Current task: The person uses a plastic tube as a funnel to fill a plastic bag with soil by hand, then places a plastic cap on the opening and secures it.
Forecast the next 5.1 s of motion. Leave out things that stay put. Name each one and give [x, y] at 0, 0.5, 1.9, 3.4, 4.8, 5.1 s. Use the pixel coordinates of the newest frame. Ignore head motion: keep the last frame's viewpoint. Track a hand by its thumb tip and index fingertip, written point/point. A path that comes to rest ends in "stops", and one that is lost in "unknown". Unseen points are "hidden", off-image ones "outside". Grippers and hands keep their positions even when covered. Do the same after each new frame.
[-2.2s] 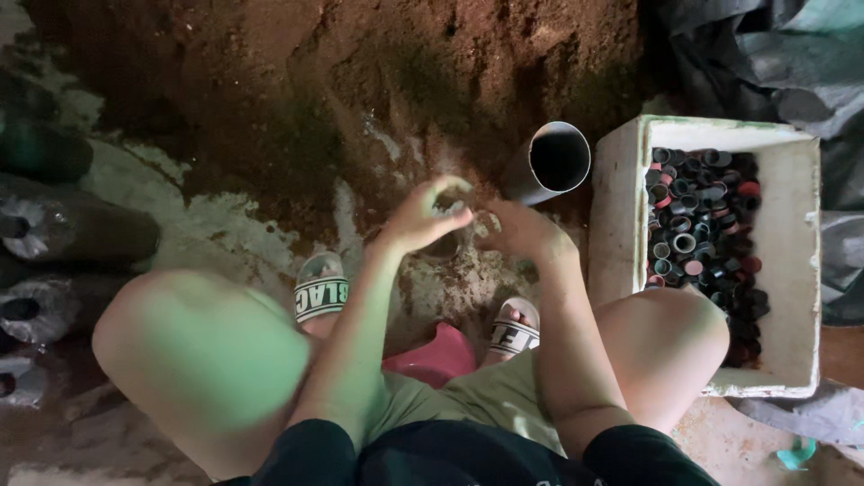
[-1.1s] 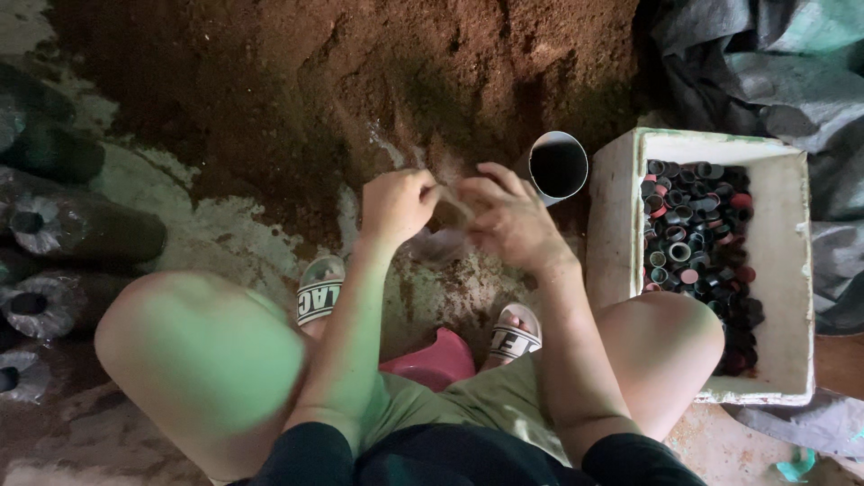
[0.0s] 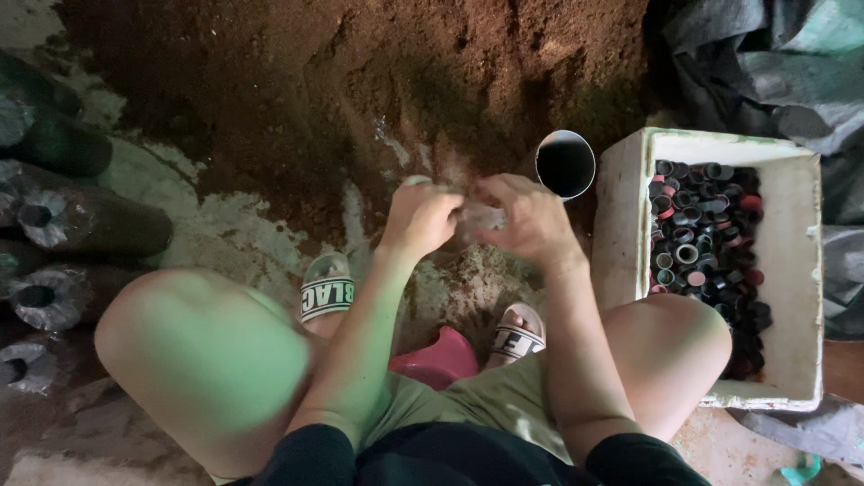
clear plastic bag of soil: [473, 220] [446, 221] [460, 222] [464, 214] [490, 212] [491, 219]
left hand: [460, 214]/[457, 218] [443, 248]/[434, 163] [478, 227]/[479, 207] [471, 201]/[463, 202] [507, 199]/[493, 208] [500, 214]/[498, 211]
right hand: [472, 235]/[482, 195] [476, 217]/[479, 215] [461, 213]/[458, 216] [487, 263]/[488, 241] [530, 267]/[529, 256] [523, 263]/[521, 252]

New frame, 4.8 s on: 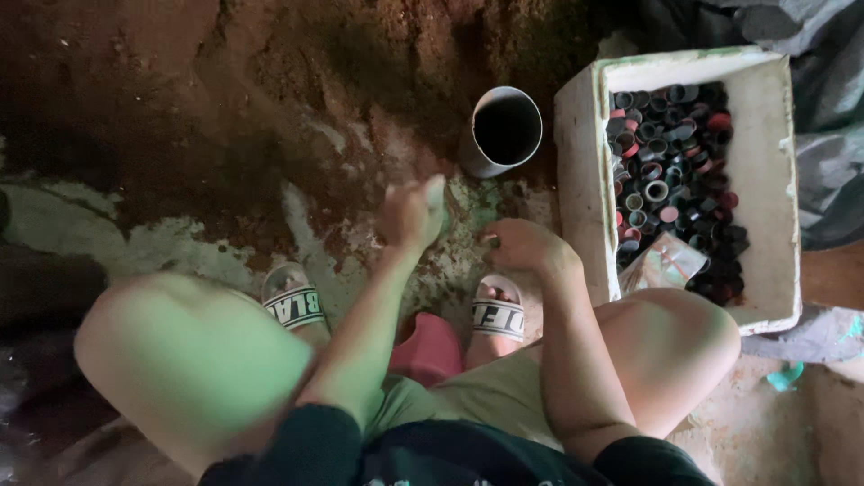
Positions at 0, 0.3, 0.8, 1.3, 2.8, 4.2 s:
clear plastic bag of soil: [432, 203] [436, 210] [417, 241] [424, 236] [436, 223] [444, 220]
left hand: [446, 186]/[436, 197] [444, 203]/[442, 199] [427, 223]/[425, 199] [410, 193]/[410, 192] [435, 208]/[437, 212] [460, 226]/[461, 200]
right hand: [485, 256]/[484, 241] [475, 254]/[473, 239] [450, 244]/[458, 203] [441, 240]/[453, 219] [438, 209]/[441, 195] [453, 211]/[437, 204]

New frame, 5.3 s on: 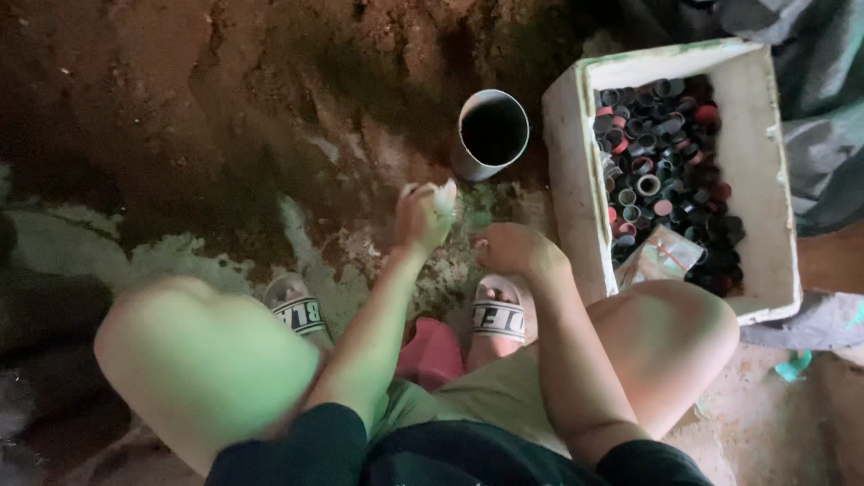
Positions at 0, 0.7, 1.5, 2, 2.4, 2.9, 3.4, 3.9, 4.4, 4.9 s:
clear plastic bag of soil: [443, 205] [541, 190] [544, 195] [560, 196] stops
dark plastic neck ring: hidden hidden hidden hidden hidden hidden hidden hidden [619, 186] [649, 186]
left hand: [448, 215]/[437, 191] [557, 179]/[552, 192] [545, 208]/[554, 195] [573, 196]/[574, 198] [583, 186]/[577, 195] [583, 186]/[576, 196] [583, 185]/[571, 198] stops
right hand: [477, 255]/[477, 244] [718, 240]/[728, 191] [549, 197]/[553, 188] [611, 187]/[615, 177] [636, 215]/[640, 206] [615, 165]/[614, 160] [627, 185]/[635, 176] [615, 191]/[626, 180] [611, 196]/[620, 177] [639, 184]/[647, 176]

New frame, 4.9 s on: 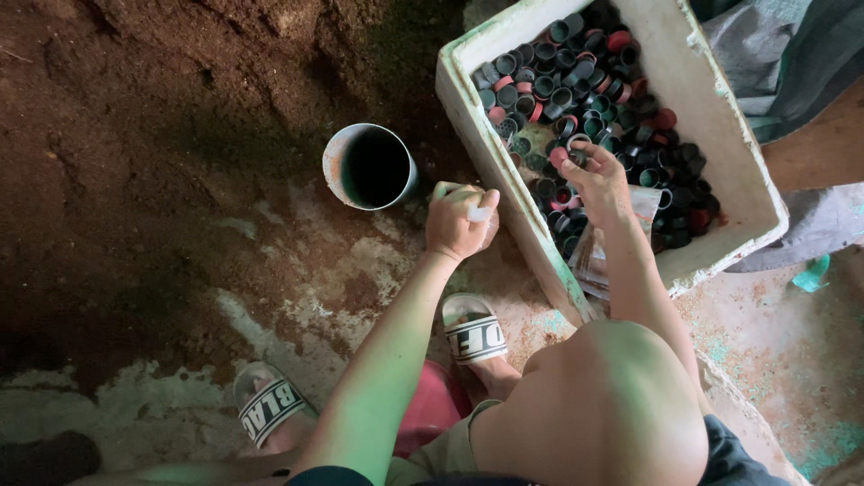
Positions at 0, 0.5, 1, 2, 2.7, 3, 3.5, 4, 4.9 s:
clear plastic bag of soil: [478, 216] [478, 217] [476, 218] [483, 224] [473, 220] [470, 221] [471, 219] [464, 224] [486, 236]
dark plastic neck ring: [578, 157] [546, 160] [478, 211] [484, 224] hidden hidden hidden hidden hidden
left hand: [495, 195]/[487, 208] [493, 192]/[484, 211] [486, 222]/[484, 212] [482, 213]/[483, 214] [487, 236]/[486, 224] [473, 236]/[466, 244] [470, 226]/[461, 222] [441, 222]/[433, 217] [489, 227]/[492, 215]
right hand: [566, 158]/[574, 145] [535, 170]/[542, 147] [463, 231]/[465, 195] [463, 227]/[469, 198] [465, 237]/[468, 204] [465, 232]/[469, 204] [464, 238]/[470, 206] [463, 235]/[468, 206] [458, 231]/[464, 204]

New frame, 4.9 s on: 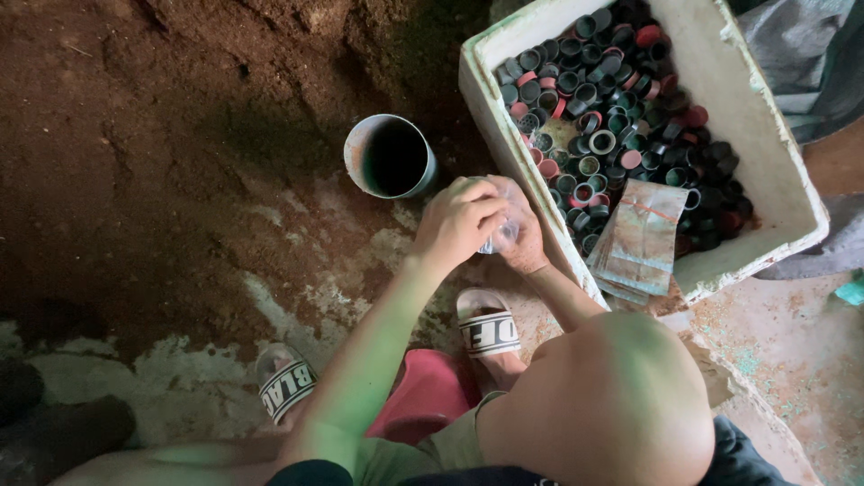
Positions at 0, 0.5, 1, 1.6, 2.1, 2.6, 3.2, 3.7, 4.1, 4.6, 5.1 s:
clear plastic bag of soil: [497, 225] [488, 206] [481, 211] [497, 229] [488, 205] [488, 205] [488, 206] [490, 210] [488, 208] stops
black plastic cap: hidden hidden hidden hidden hidden hidden hidden [578, 167] [553, 166] [473, 218] [474, 217]
left hand: [501, 217]/[504, 205] [499, 217]/[494, 190] [490, 226]/[484, 186] [519, 222]/[527, 186] [514, 212]/[501, 199] [509, 220]/[493, 197] [510, 229]/[496, 193] [509, 235]/[497, 192] [510, 234]/[496, 189] [495, 231]/[490, 191] [488, 229]/[491, 191]
right hand: [468, 218]/[476, 192] [495, 229]/[492, 182] [491, 215]/[484, 204] [508, 209]/[507, 197] [515, 218]/[508, 175] [595, 164]/[592, 151] [596, 161]/[594, 147] [579, 170]/[583, 158] [559, 172]/[547, 161] [477, 223]/[478, 208] [477, 224]/[482, 215]

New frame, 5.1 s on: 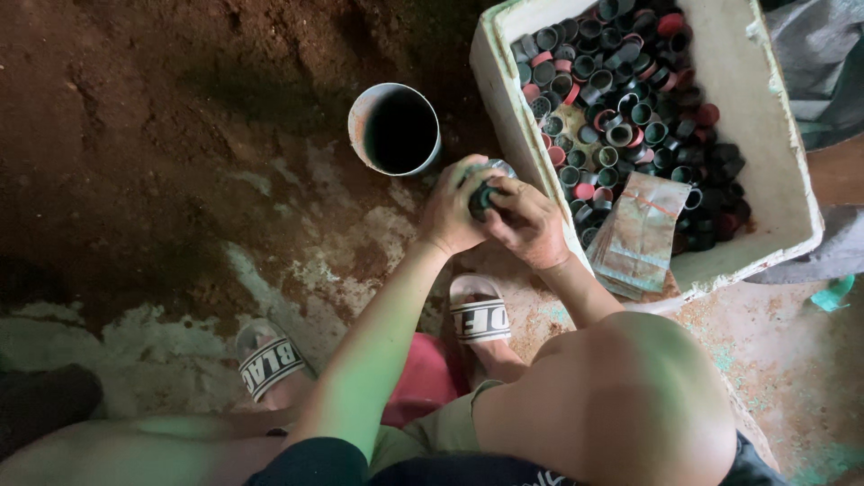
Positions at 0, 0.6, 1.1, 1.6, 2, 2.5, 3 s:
clear plastic bag of soil: [490, 189] [482, 190] [489, 187] [482, 195] [487, 203] [512, 229] [521, 200]
black plastic cap: [482, 200] [490, 193] [487, 192] [484, 196] [492, 204] [518, 219] [533, 187]
left hand: [491, 213]/[499, 173] [486, 193]/[495, 169] [490, 193]/[494, 169] [489, 198]/[486, 178] [485, 242]/[456, 170] [513, 270]/[488, 226] [508, 247]/[487, 167]
right hand: [485, 208]/[490, 198] [496, 197]/[492, 179] [495, 189]/[504, 159] [492, 193]/[498, 165] [531, 198]/[505, 192] [552, 222]/[523, 226] [557, 198]/[549, 195]

